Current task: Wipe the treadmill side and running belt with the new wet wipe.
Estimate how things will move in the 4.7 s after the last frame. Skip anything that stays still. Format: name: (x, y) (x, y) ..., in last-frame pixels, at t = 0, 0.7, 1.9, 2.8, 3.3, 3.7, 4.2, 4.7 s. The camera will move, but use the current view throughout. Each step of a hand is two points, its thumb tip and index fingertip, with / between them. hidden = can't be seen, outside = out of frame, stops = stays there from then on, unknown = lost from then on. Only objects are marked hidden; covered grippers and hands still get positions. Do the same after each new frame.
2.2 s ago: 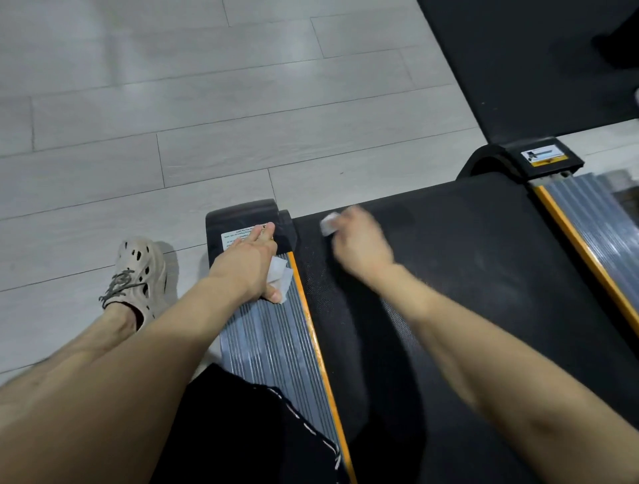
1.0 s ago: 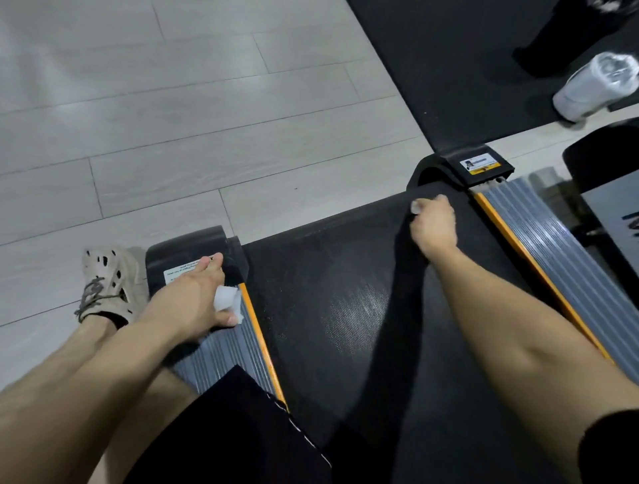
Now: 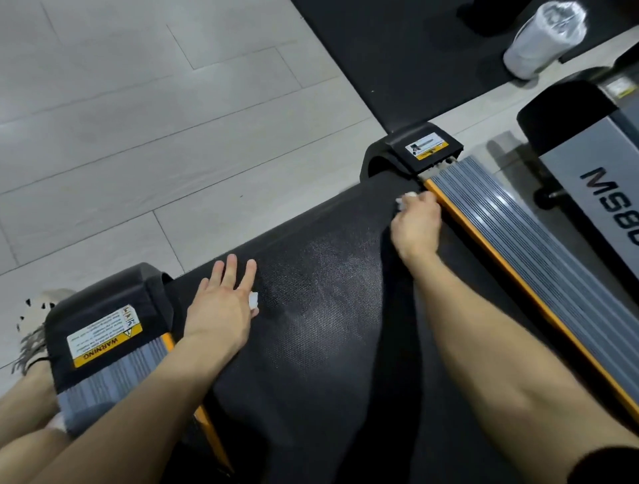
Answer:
crumpled white wet wipe: (404, 201) hidden (308, 311) (219, 364) (220, 367) (245, 345) (243, 348) (252, 476)
folded white wet wipe: (253, 300) (249, 302) (250, 295) (150, 362) (135, 353) (152, 376) (173, 405) (171, 400)
left hand: (255, 300)/(248, 254) (255, 299)/(248, 252) (244, 298)/(246, 252) (136, 384)/(145, 310) (107, 377)/(121, 320) (165, 380)/(183, 340) (159, 415)/(177, 351) (153, 414)/(173, 351)
right hand: (412, 213)/(403, 206) (348, 203)/(340, 204) (327, 319)/(308, 318) (242, 361)/(220, 365) (233, 365)/(223, 368) (260, 349)/(242, 351) (266, 368)/(240, 353) outside/(241, 477)

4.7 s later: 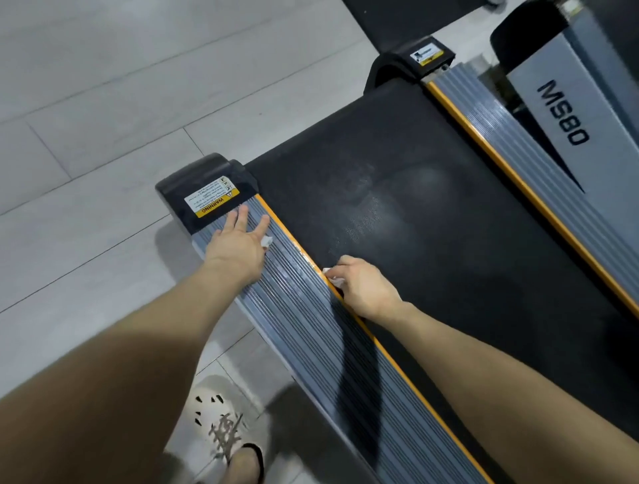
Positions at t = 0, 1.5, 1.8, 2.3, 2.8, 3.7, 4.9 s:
crumpled white wet wipe: (334, 277) (343, 291) (407, 158) (411, 173) (400, 197) (376, 263) (484, 174)
folded white wet wipe: (267, 242) (303, 261) (302, 260) (302, 259) (302, 259) (304, 261) (349, 211)
left hand: (256, 250)/(262, 209) (305, 264)/(288, 236) (306, 260)/(289, 236) (303, 260)/(289, 235) (305, 260)/(290, 234) (315, 258)/(292, 235) (381, 213)/(352, 183)
right hand: (339, 283)/(325, 282) (361, 293)/(347, 298) (416, 166)/(403, 163) (422, 179)/(409, 177) (410, 204)/(398, 204) (390, 266)/(375, 267) (491, 179)/(483, 175)

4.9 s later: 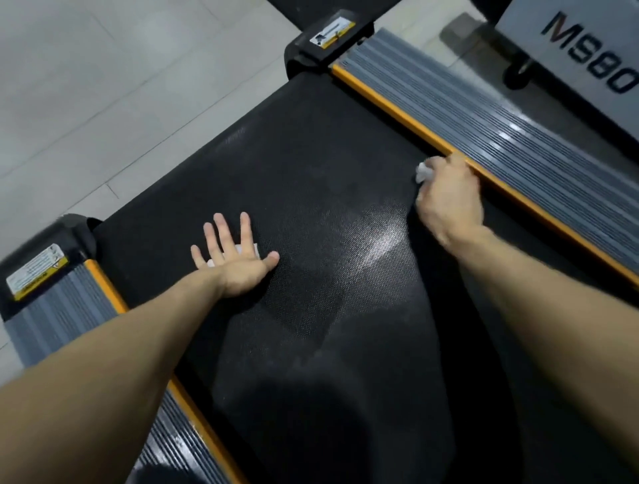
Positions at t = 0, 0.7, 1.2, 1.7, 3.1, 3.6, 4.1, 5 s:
crumpled white wet wipe: (423, 173) (332, 173) (375, 150) (384, 138) (366, 124) (412, 164) (371, 243) (456, 248)
folded white wet wipe: (238, 255) (239, 256) (240, 256) (238, 257) (238, 257) (239, 254) (247, 258) (282, 296)
left hand: (282, 251)/(245, 217) (302, 274)/(244, 215) (302, 274)/(246, 213) (301, 276)/(245, 214) (300, 274)/(244, 214) (300, 272)/(244, 210) (289, 264)/(239, 218) (287, 331)/(279, 280)
right hand: (433, 179)/(425, 174) (340, 185)/(332, 187) (379, 148)/(378, 159) (388, 151)/(384, 142) (378, 145)/(364, 143) (418, 174)/(406, 173) (375, 257)/(370, 248) (458, 268)/(446, 257)

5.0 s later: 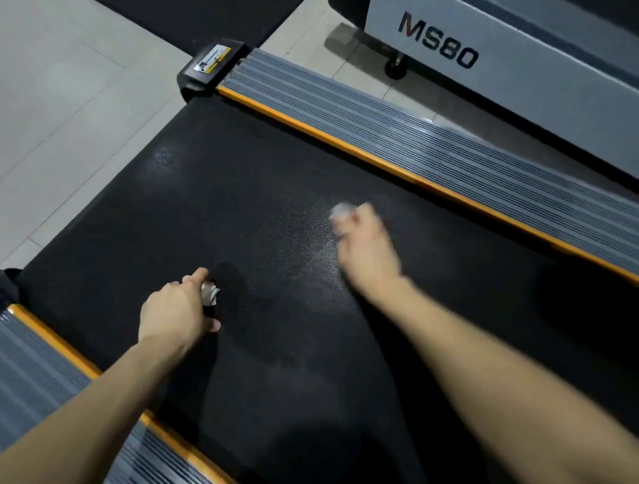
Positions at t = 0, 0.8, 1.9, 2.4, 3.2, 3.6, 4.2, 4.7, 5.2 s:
crumpled white wet wipe: (341, 214) (263, 331) (184, 414) (189, 396) (134, 270) (148, 218) (294, 266) (296, 289) (242, 415)
folded white wet wipe: (209, 292) (200, 347) (116, 403) (122, 402) (102, 372) (105, 365) (172, 355) (207, 372) (196, 371)
left hand: (220, 322)/(203, 279) (195, 350)/(201, 340) (118, 412)/(103, 412) (122, 404)/(108, 404) (102, 376)/(89, 372) (104, 366)/(88, 364) (170, 360)/(163, 352) (191, 390)/(192, 375) (173, 390)/(181, 369)
right hand: (348, 229)/(336, 223) (281, 343)/(258, 341) (196, 409)/(189, 407) (210, 386)/(189, 397) (153, 277)/(148, 279) (161, 227)/(151, 229) (301, 277)/(291, 270) (304, 299)/(291, 293) (259, 402)/(243, 400)

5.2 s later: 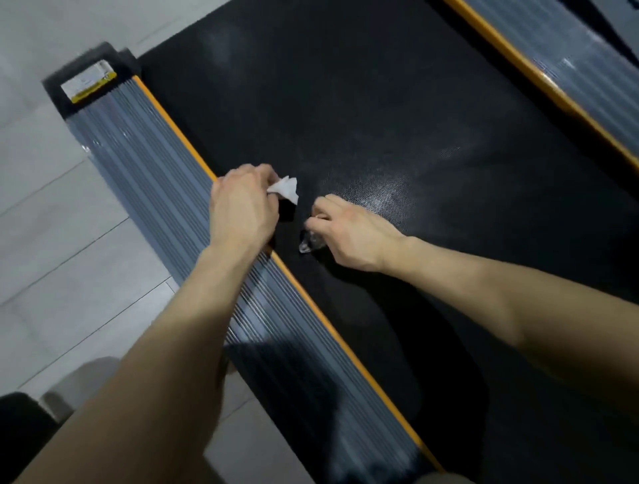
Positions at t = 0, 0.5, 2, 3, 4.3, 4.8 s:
crumpled white wet wipe: (310, 240) (305, 224) (417, 190) (424, 244) (569, 174) (580, 165)
folded white wet wipe: (284, 189) (252, 288) (288, 277) (286, 276) (377, 166) (380, 166)
left hand: (263, 195)/(271, 182) (231, 303)/(237, 289) (319, 289)/(289, 255) (321, 289)/(290, 256) (398, 197)/(384, 142) (391, 218)/(387, 139)
right hand: (329, 235)/(313, 230) (324, 238)/(306, 236) (422, 202)/(413, 193) (438, 253)/(413, 253) (526, 185)/(513, 178) (564, 164)/(578, 146)

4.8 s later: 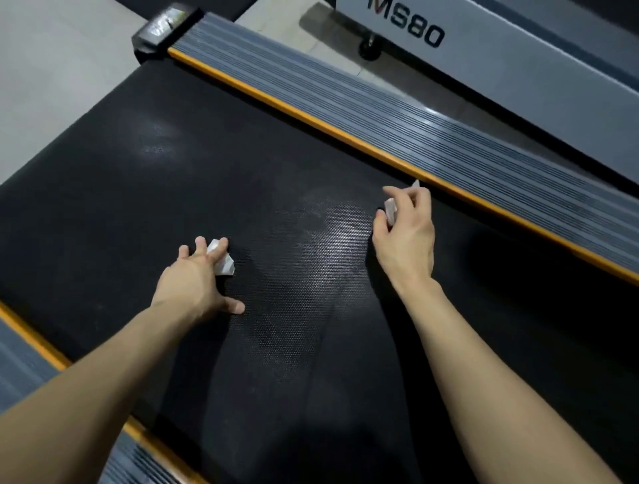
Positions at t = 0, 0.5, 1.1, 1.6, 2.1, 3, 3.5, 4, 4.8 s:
crumpled white wet wipe: (397, 205) (237, 244) (299, 188) (266, 161) (266, 128) (440, 215) (344, 273) (303, 321) (506, 264)
folded white wet wipe: (222, 259) (219, 253) (221, 257) (224, 258) (223, 259) (224, 260) (262, 311) (275, 313) (276, 315)
left hand: (249, 307)/(224, 229) (249, 310)/(223, 232) (252, 309)/(222, 227) (248, 310)/(228, 217) (249, 310)/(230, 217) (249, 308)/(233, 219) (264, 315)/(270, 307) (277, 375)/(283, 288) (275, 373)/(283, 288)
right hand: (383, 208)/(389, 188) (250, 259)/(240, 240) (306, 203)/(298, 197) (265, 173)/(262, 169) (267, 138)/(263, 128) (439, 239)/(436, 227) (341, 305)/(331, 298) (313, 365)/(298, 342) (502, 288)/(495, 274)

